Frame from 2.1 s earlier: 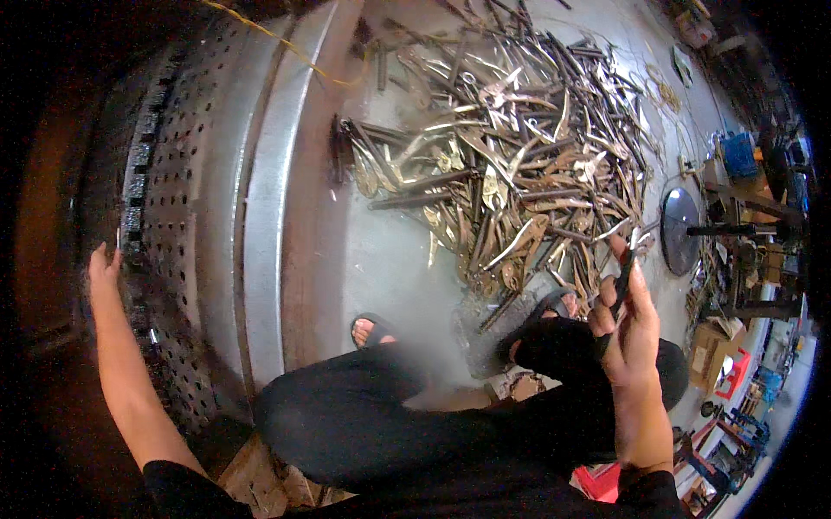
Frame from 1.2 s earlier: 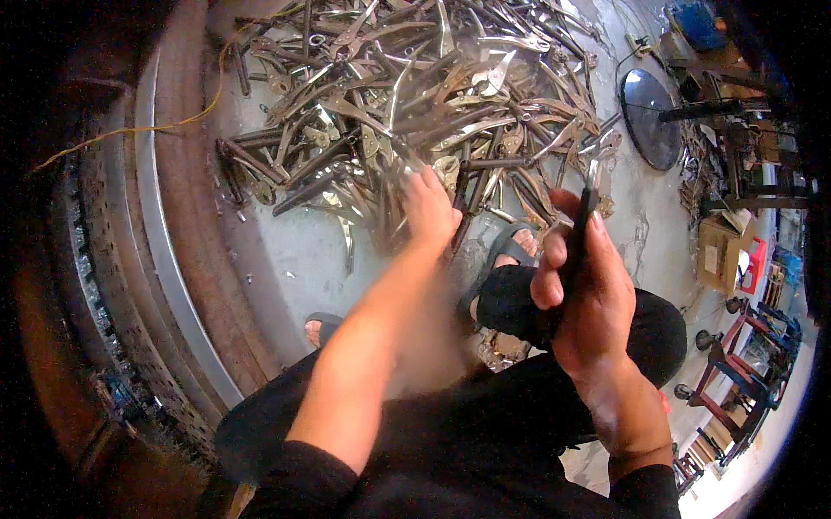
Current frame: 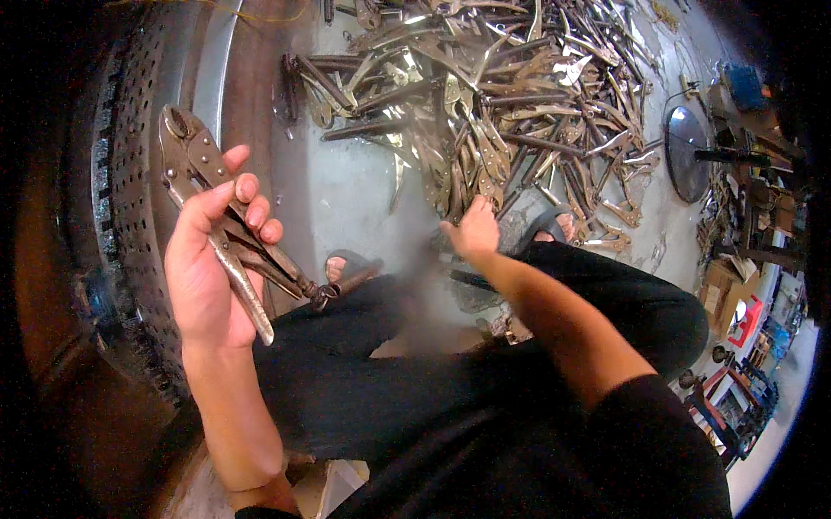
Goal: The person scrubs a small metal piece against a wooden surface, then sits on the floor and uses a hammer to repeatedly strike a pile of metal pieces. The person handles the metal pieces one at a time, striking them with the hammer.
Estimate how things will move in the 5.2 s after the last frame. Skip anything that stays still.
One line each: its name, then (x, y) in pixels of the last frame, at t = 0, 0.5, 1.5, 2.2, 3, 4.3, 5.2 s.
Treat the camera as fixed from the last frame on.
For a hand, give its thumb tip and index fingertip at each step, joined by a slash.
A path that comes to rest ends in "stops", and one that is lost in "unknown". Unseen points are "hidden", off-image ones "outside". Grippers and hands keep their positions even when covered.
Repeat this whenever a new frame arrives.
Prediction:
black utility knife: (471, 279) (471, 279) hidden hidden hidden (455, 151) (484, 186)
steel locking pliers with ring: (218, 214) (278, 222) (357, 280) (355, 291) (339, 304) (288, 267) (404, 315)
rusty locking pliers: (490, 158) (475, 182) (440, 190) (482, 197) (421, 198) hidden hidden
left hand: (224, 188)/(252, 154) (290, 238)/(312, 171) (369, 316)/(397, 215) (374, 326)/(408, 219) (364, 280)/(379, 216) (322, 285)/(319, 145) (454, 379)/(441, 172)
right hand: (451, 221)/(475, 202) (483, 240)/(459, 208) (499, 248)/(474, 181) (488, 281)/(448, 255) (471, 225)/(446, 172) (468, 188)/(450, 191) (508, 236)/(483, 186)

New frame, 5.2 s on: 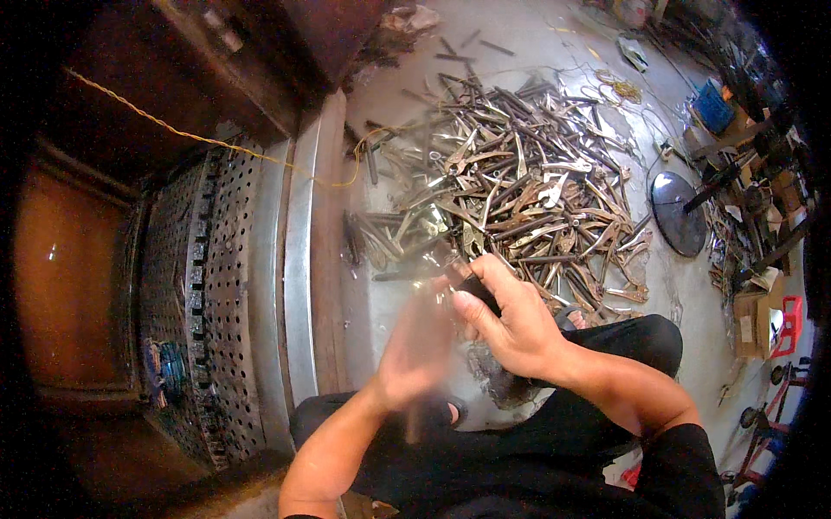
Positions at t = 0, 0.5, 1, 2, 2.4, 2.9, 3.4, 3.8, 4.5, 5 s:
black utility knife: (478, 291) (475, 305) (473, 309) (463, 306) (493, 283) (474, 311) (457, 315) (462, 330) (462, 336) (466, 340)
steel locking pliers with ring: (426, 340) (422, 346) (422, 349) (435, 358) (446, 343) (400, 302) (426, 313) (443, 325) (444, 334) (446, 335)
left hand: (449, 367)/(441, 280) (454, 364)/(453, 285) (450, 369)/(455, 293) (477, 365)/(474, 298) (469, 347)/(439, 277) (442, 321)/(445, 303) (463, 335)/(465, 319) (463, 344)/(458, 317) (465, 352)/(454, 320) (478, 361)/(471, 348)
right hand: (463, 297)/(458, 282) (458, 306)/(447, 285) (457, 310)/(450, 296) (456, 313)/(455, 309) (490, 274)/(473, 291) (473, 293)/(460, 312) (454, 316)/(449, 325) (460, 330)/(463, 336) (458, 345)/(459, 342) (461, 345)/(464, 354)

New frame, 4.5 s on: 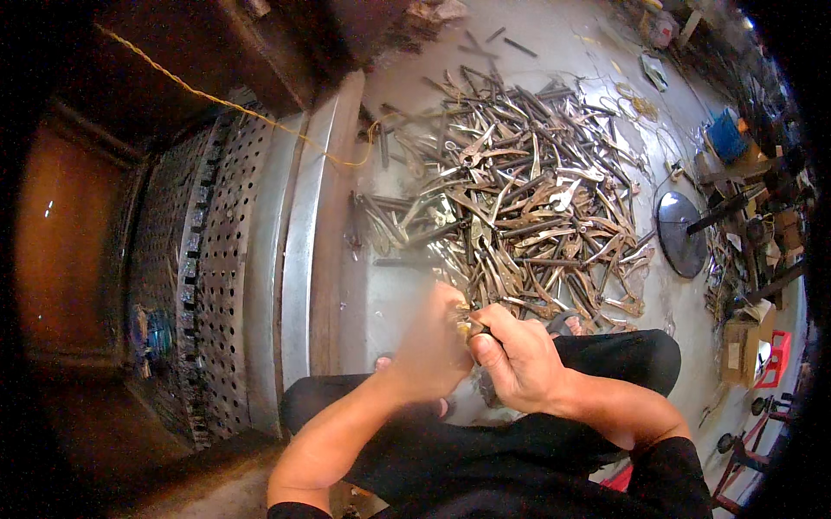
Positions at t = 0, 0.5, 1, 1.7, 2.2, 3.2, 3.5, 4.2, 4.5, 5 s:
black utility knife: (478, 328) (484, 332) (479, 330) (477, 329) (467, 322) (531, 282) (573, 252) (628, 254) (664, 258) (656, 263)
steel locking pliers with ring: (456, 324) (460, 325) (456, 323) (450, 322) (433, 319) (255, 290) (157, 305) hidden hidden hidden
dark coil spring: hidden hidden hidden hidden hidden (345, 386) (233, 283) (248, 187) (248, 187) hidden
left hand: (475, 345)/(467, 311) (490, 355)/(484, 341) (480, 356)/(482, 335) (484, 354)/(481, 341) (489, 358)/(488, 342) (256, 277)/(251, 263) (135, 290)/(150, 293) (266, 220)/(252, 208) (450, 245)/(447, 241) (470, 218)/(465, 225)
right hand: (474, 336)/(474, 334) (480, 337)/(480, 346) (474, 338)/(476, 340) (474, 336)/(470, 342) (469, 334)/(459, 300) (540, 248)/(520, 263) (580, 219)/(562, 227) (648, 229)/(627, 221) (680, 240)/(661, 229) (671, 250)/(648, 240)

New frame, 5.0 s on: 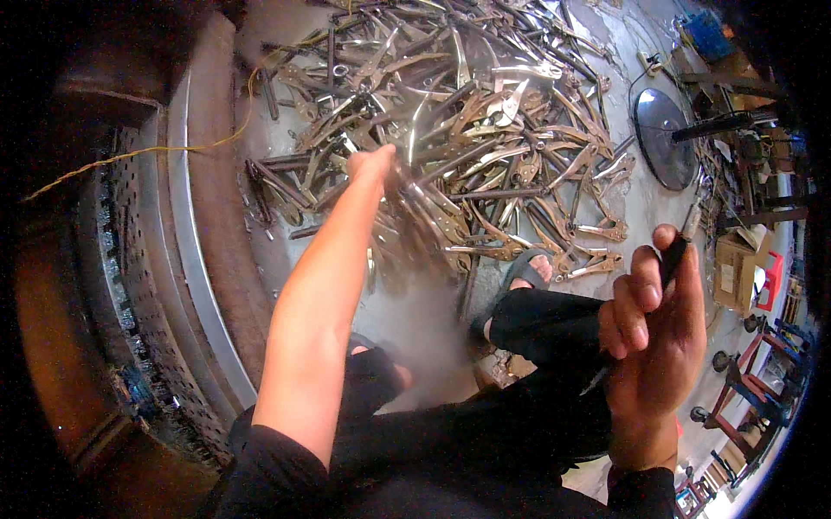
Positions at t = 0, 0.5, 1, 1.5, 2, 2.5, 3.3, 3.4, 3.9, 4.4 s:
black utility knife: (665, 272) (676, 292) (690, 294) (711, 290) (717, 310) (712, 351) (722, 357) (717, 362) (707, 365) (647, 361)
tarnished locking pliers: (364, 140) (343, 156) hidden hidden hidden hidden hidden hidden hidden hidden
shiny steel locking pliers: hidden hidden hidden hidden hidden hidden (497, 112) (496, 108) (446, 165) (300, 269)
left hand: (389, 151)/(385, 159) (353, 166)/(353, 155) (424, 243)/(434, 222) (435, 219)/(450, 203) (479, 247)/(495, 221) (455, 288)/(460, 266) (499, 125)/(486, 125) (498, 121)/(492, 125) (425, 203)/(410, 193) (191, 305)/(173, 275)
right hand: (691, 251)/(656, 227) (712, 269)/(681, 245) (724, 271)/(698, 242) (737, 274)/(716, 247) (769, 269)/(761, 248) (749, 313)/(744, 298) (734, 357)/(739, 332) (733, 355)/(734, 337) (733, 351)/(736, 326) (667, 330)/(645, 308)

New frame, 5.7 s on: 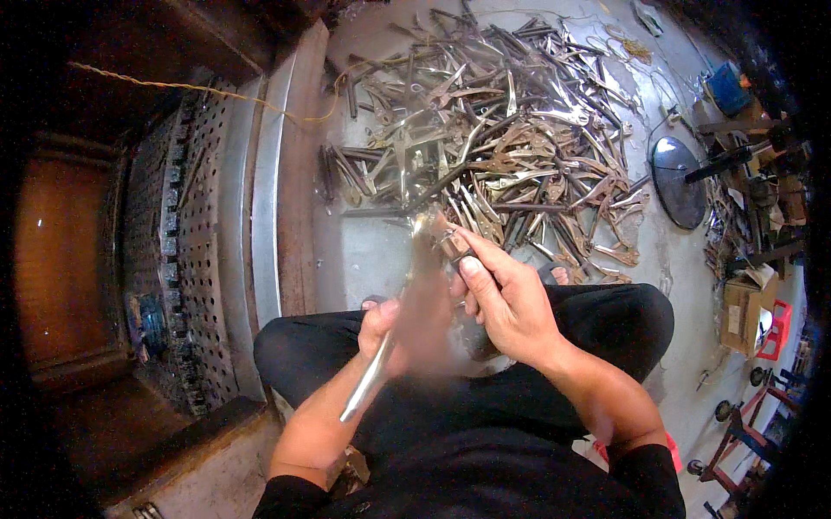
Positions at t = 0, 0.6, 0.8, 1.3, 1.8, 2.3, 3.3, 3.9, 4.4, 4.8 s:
black utility knife: (464, 259) (469, 268) (468, 269) (464, 272) (457, 260) (463, 268) (462, 279) stops
shiny steel locking pliers: (405, 311) (416, 324) (418, 325) (417, 328) (420, 320) (425, 321) (424, 334) (428, 335) stops
left hand: (386, 296)/(446, 284) (412, 331)/(452, 271) (411, 326)/(454, 284) (397, 328)/(439, 305) (388, 314)/(445, 307) (410, 314)/(455, 304) (446, 298)/(449, 289) (410, 297)/(454, 316) (411, 302)/(457, 324) (416, 293)/(460, 322)
right hand: (467, 263)/(456, 231) (467, 276)/(459, 235) (468, 277)/(460, 236) (465, 281)/(462, 241) (471, 286)/(466, 246) (472, 284)/(465, 246) (470, 287)/(461, 245) (465, 293)/(457, 252) stops

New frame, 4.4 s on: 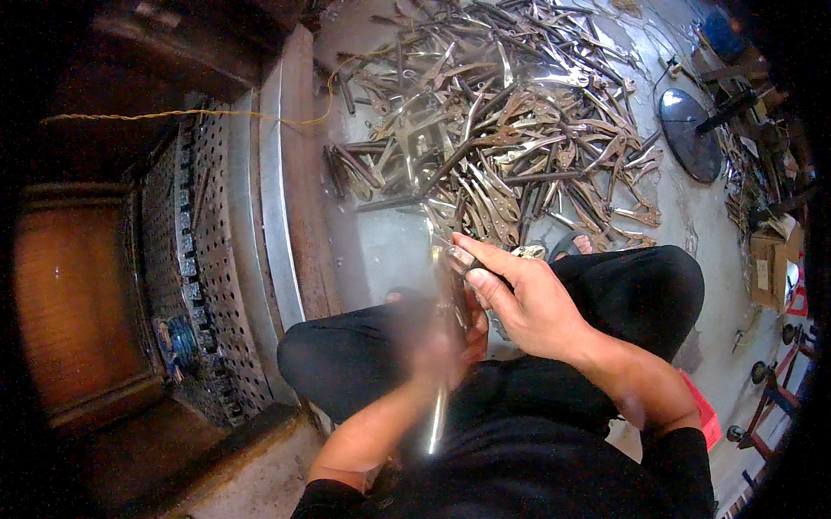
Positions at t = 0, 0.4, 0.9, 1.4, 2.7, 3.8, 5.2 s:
black utility knife: (470, 266) (472, 264) (468, 270) (474, 268) (474, 275) (486, 279) (478, 266)
left hand: (423, 288)/(475, 305) (429, 278)/(479, 303) (425, 277)/(472, 291) (446, 314)/(489, 292) (423, 295)/(475, 312) (441, 298)/(482, 311) (440, 319)/(461, 331)
right hand: (478, 275)/(463, 236) (478, 277)/(461, 231) (476, 281)/(462, 236) (482, 280)/(470, 238) (487, 290)/(470, 247) (493, 289)/(488, 276) (486, 280)/(487, 269)

